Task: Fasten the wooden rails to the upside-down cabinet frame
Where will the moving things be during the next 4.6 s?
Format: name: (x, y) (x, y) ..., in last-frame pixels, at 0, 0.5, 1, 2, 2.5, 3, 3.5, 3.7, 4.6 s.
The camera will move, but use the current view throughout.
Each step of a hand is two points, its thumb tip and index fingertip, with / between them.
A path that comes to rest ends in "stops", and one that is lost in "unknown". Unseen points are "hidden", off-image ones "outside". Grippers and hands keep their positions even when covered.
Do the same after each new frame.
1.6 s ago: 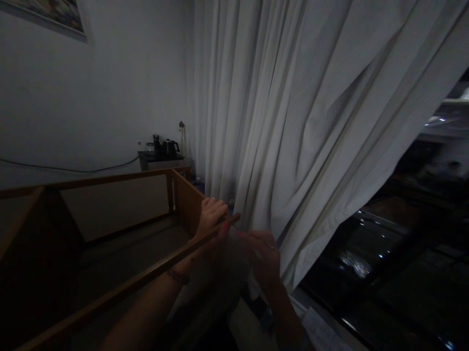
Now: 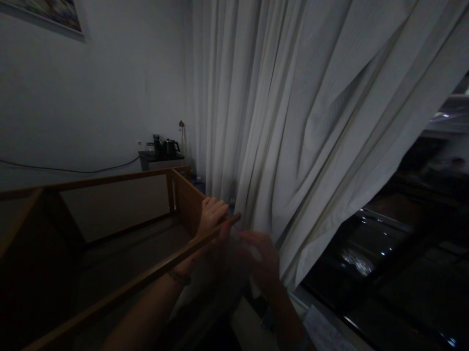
right hand: (241, 249)/(238, 236) (254, 226)/(250, 211) (251, 235)/(249, 228) (248, 243)/(244, 237) (253, 226)/(251, 250) (248, 240)/(251, 241) (248, 229)/(239, 249) (247, 238)/(245, 235) (247, 234)/(247, 249)

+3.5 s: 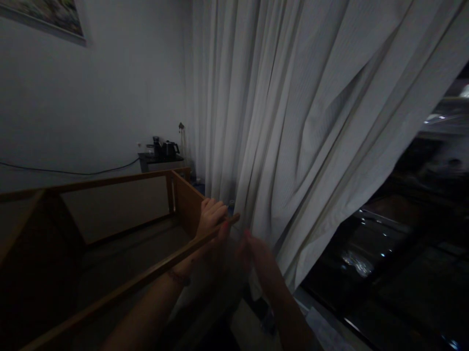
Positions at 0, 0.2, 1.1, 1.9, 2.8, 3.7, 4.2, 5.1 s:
right hand: (247, 230)/(238, 250) (246, 238)/(244, 236) (246, 234)/(246, 250) (245, 240)/(248, 236) (248, 236)/(249, 236) (247, 233)/(247, 241) (249, 229)/(245, 256) (245, 237)/(234, 226)

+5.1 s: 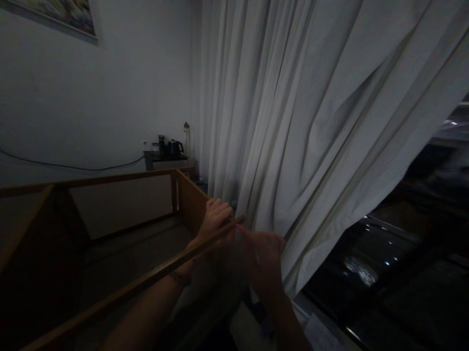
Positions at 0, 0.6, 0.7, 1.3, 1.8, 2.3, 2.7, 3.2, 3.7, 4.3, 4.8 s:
right hand: (250, 241)/(239, 228) (248, 246)/(248, 224) (249, 245)/(248, 225) (251, 244)/(242, 233) (253, 242)/(246, 225) (254, 236)/(242, 242) (252, 245)/(241, 235) (252, 247)/(241, 233) (258, 233)/(244, 238) (255, 241)/(244, 227) (255, 235)/(242, 236)

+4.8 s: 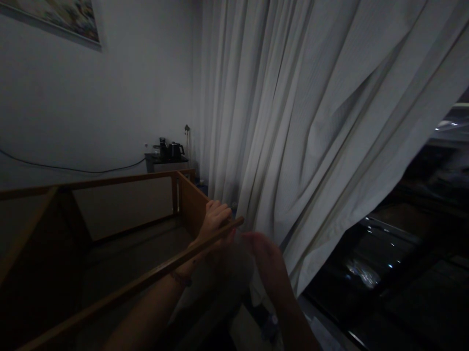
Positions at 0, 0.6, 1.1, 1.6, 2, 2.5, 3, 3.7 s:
right hand: (254, 236)/(241, 237) (252, 237)/(249, 239) (258, 238)/(244, 236) (262, 230)/(244, 235) (245, 248)/(233, 246) (252, 240)/(248, 230) (254, 247)/(244, 237) (250, 240)/(247, 236)

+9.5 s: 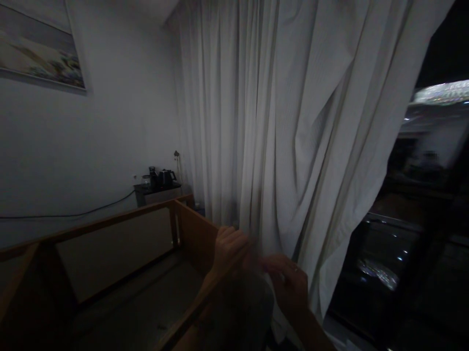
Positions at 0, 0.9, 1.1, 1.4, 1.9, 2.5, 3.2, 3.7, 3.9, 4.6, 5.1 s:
right hand: (269, 264)/(258, 263) (269, 263)/(264, 255) (267, 260)/(267, 278) (267, 257)/(259, 288) (264, 266)/(258, 263) (264, 270)/(256, 266) (271, 253)/(261, 267) (269, 253)/(266, 284) (266, 257)/(267, 282) (267, 261)/(253, 253) (273, 262)/(251, 259)

